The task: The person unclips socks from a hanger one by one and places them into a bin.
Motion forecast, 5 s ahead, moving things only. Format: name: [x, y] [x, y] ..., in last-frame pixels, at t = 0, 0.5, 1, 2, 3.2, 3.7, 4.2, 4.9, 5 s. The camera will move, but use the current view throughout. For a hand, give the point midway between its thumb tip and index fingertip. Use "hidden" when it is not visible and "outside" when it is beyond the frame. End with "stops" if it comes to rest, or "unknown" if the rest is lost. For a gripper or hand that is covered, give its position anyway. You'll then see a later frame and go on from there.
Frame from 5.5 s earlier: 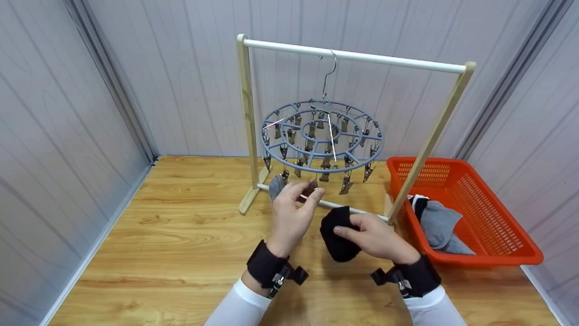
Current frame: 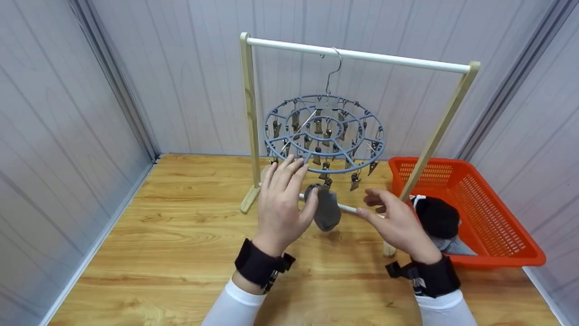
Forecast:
gray sock: [326, 209] [326, 209] [331, 216] [334, 223] [332, 235] [326, 236] stops

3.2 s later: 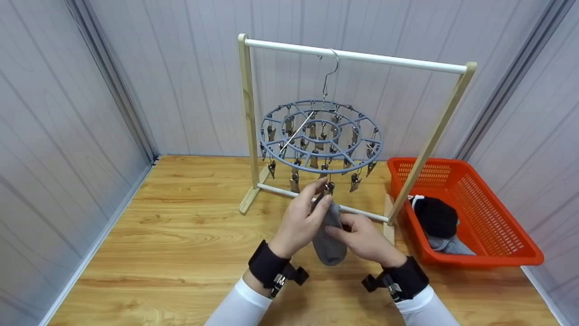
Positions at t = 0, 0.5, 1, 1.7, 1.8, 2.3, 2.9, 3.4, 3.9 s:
gray sock: [330, 235] [325, 237] [324, 239] [324, 241] [325, 241] [329, 248] [337, 239] [346, 233] [366, 222]
left hand: [326, 185] [322, 182] [323, 185] [322, 187] [322, 188] [321, 187] [320, 186] [312, 176] [312, 173]
right hand: [320, 227] [319, 230] [317, 232] [318, 234] [318, 235] [328, 239] [335, 231] [344, 226] [366, 218]

